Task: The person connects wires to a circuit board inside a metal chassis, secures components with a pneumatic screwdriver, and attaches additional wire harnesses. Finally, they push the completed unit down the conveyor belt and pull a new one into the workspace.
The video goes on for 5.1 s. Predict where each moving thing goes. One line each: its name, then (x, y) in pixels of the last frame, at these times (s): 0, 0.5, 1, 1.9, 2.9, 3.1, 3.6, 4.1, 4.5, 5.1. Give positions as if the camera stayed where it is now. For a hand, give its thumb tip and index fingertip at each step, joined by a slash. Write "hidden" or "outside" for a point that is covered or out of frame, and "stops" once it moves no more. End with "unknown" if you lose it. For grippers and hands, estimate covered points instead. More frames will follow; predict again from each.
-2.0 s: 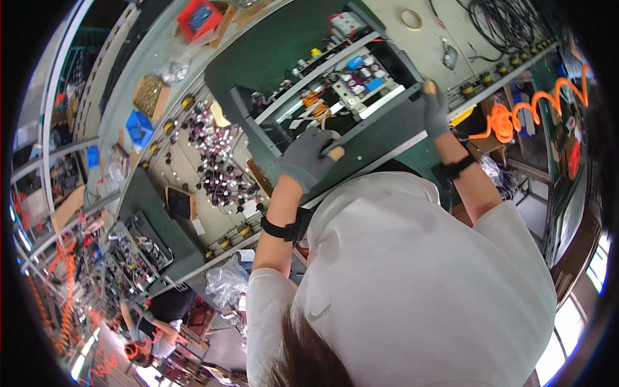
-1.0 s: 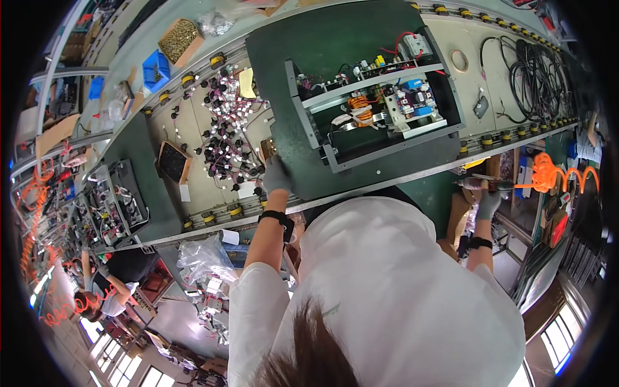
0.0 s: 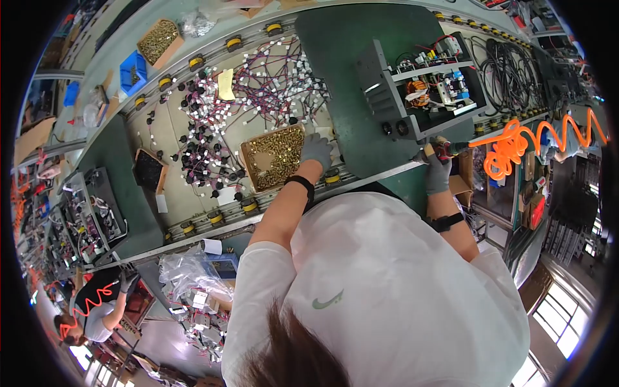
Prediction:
red pneumatic screwdriver: (440, 151) (438, 152) (437, 155) (458, 184) (600, 232) hidden hidden hidden hidden hidden
left hand: (328, 157)/(330, 145) (322, 144)/(333, 131) (324, 145)/(332, 134) (321, 149)/(323, 140) (498, 199)/(500, 187) (500, 194)/(503, 182) (515, 200)/(513, 179) (493, 157)/(473, 141) (502, 127)/(497, 110) (491, 100)/(491, 95)
right hand: (427, 148)/(436, 138) (419, 151)/(429, 139) (418, 154)/(429, 142) (436, 179)/(450, 168) unknown

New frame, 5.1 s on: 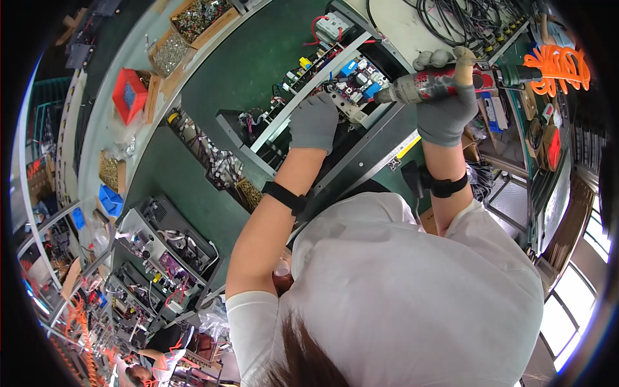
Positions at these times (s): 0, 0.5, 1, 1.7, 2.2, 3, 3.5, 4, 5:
red pneumatic screwdriver: (440, 83) (409, 66) (395, 67) (359, 57) (359, 54) (391, 104) (399, 139) (391, 168) (336, 164)
left hand: (319, 104)/(317, 102) (325, 100)/(322, 100) (327, 96)/(321, 96) (327, 95)/(324, 95) (325, 96)/(324, 93) (269, 211)/(266, 211) (266, 222)/(264, 221) (258, 215)/(252, 205) (252, 218)/(248, 211)
right hand: (467, 65)/(453, 52) (413, 49)/(412, 36) (392, 52)/(396, 38) (334, 56)/(335, 42) (330, 52)/(335, 40) (421, 74)/(407, 55) (414, 116)/(406, 99) (397, 145)/(395, 124) (331, 186)/(331, 163)

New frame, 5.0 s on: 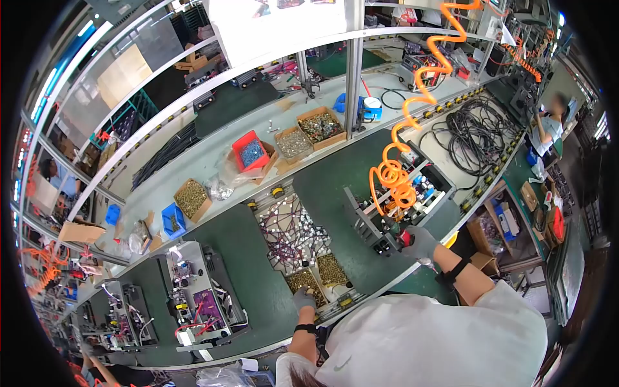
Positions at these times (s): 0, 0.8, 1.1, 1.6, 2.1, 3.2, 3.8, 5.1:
red pneumatic screwdriver: (406, 237) (435, 216) (462, 202) (447, 202) (438, 207) (439, 188) (434, 187) (412, 194)
green conveyor pallet: (377, 205) (352, 221) (344, 230) stops
left hand: (309, 292)/(306, 287) (304, 273)/(313, 270) (366, 260)/(365, 249) (386, 247)/(395, 247) (386, 247)/(391, 246) (357, 240)/(352, 239) (390, 236)/(382, 231) (366, 248)/(361, 250)
right hand: (403, 251)/(401, 239) (427, 231)/(420, 218) (468, 198)/(459, 187) (457, 188)/(449, 177) (446, 197)/(441, 185) (444, 173)/(440, 166) (439, 172)/(436, 165) (406, 189)/(406, 180)

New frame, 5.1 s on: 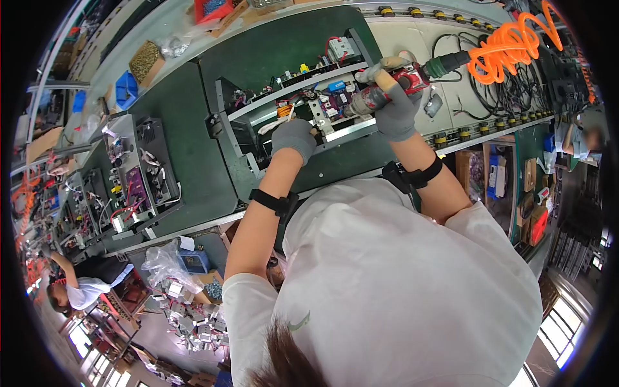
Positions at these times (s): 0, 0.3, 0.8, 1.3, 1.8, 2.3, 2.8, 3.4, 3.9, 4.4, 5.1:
red pneumatic screwdriver: (389, 89) (374, 90) (361, 96) (344, 101) (339, 102) (417, 97) (426, 95) (422, 95) (418, 88) (417, 74) (387, 56)
left hand: (311, 134)/(306, 134) (316, 129)/(310, 133) (314, 131)/(311, 129) (314, 132)/(313, 128) (316, 131)/(309, 130) (322, 122)/(326, 119) (329, 118)/(336, 117) (320, 116)/(331, 119) (333, 118)/(338, 119) (313, 95)/(316, 102) (319, 101)/(322, 101)
right hand: (381, 78)/(387, 64) (361, 82)/(366, 69) (334, 100)/(340, 82) (317, 114)/(322, 96) (315, 113)/(316, 94) (407, 83)/(416, 71) (428, 79)/(429, 68) (429, 79)/(428, 59) (427, 74)/(425, 57) (423, 57)/(423, 44) (370, 53)/(372, 39)

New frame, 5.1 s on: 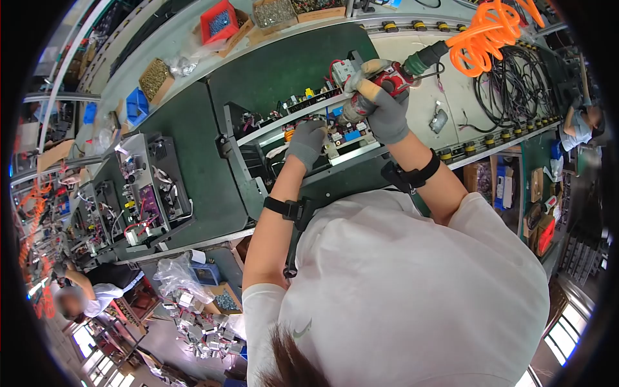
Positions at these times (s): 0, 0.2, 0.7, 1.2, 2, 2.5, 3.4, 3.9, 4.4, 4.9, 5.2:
red pneumatic screwdriver: (382, 89) (378, 92) (364, 99) (353, 114) (354, 108) (422, 118) (444, 137) (444, 138) (453, 128) (460, 117) (461, 113)
left hand: (321, 126)/(325, 125) (320, 125)/(329, 113) (318, 123)/(323, 121) (317, 128)/(320, 122) (318, 121)/(319, 115) (341, 141)/(348, 132) (355, 140)/(365, 126) (350, 139)/(357, 130) (358, 131)/(370, 134) (368, 118)/(379, 126) (372, 117)/(378, 119)
right hand: (365, 87)/(368, 71) (360, 90)/(360, 77) (342, 112)/(342, 91) (328, 129)/(330, 112) (331, 116)/(332, 96) (415, 107)/(424, 90) (443, 130)/(450, 113) (448, 128)/(457, 108) (464, 115)/(464, 97) (473, 105)/(474, 88) (472, 102)/(472, 88)

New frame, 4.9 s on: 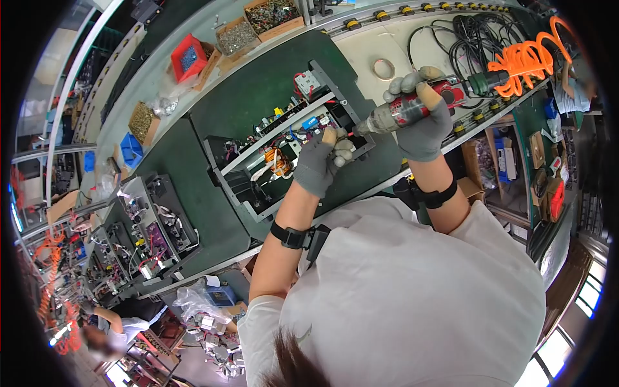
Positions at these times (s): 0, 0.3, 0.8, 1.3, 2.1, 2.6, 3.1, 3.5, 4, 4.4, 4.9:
open metal chassis with circuit boards: (288, 140) (288, 140) (288, 140) (288, 140) (288, 140) (288, 140) (288, 140) (297, 145) (292, 144) (272, 132) (294, 139)
red pneumatic screwdriver: (414, 106) (416, 102) (418, 87) (397, 76) (367, 95) (350, 100) (337, 99) (358, 56) (329, 67) (368, 110) (399, 163)
left hand: (328, 128)/(343, 132) (334, 125)/(342, 125) (327, 111)/(326, 110) (323, 111)/(328, 107) (317, 112)/(323, 109) (325, 113)/(329, 90) (321, 108)/(326, 92) (223, 158)/(203, 160) (230, 180)/(228, 182) (215, 185)/(211, 185) (251, 196)/(239, 187)
right hand: (425, 90)/(424, 70) (426, 86)/(424, 71) (425, 71)/(426, 60) (388, 65)/(393, 52) (346, 93)/(353, 77) (327, 106)/(331, 90) (313, 108)/(317, 92) (338, 55)/(341, 47) (322, 88)/(325, 76) (342, 119)/(354, 105) (378, 167)/(390, 154)

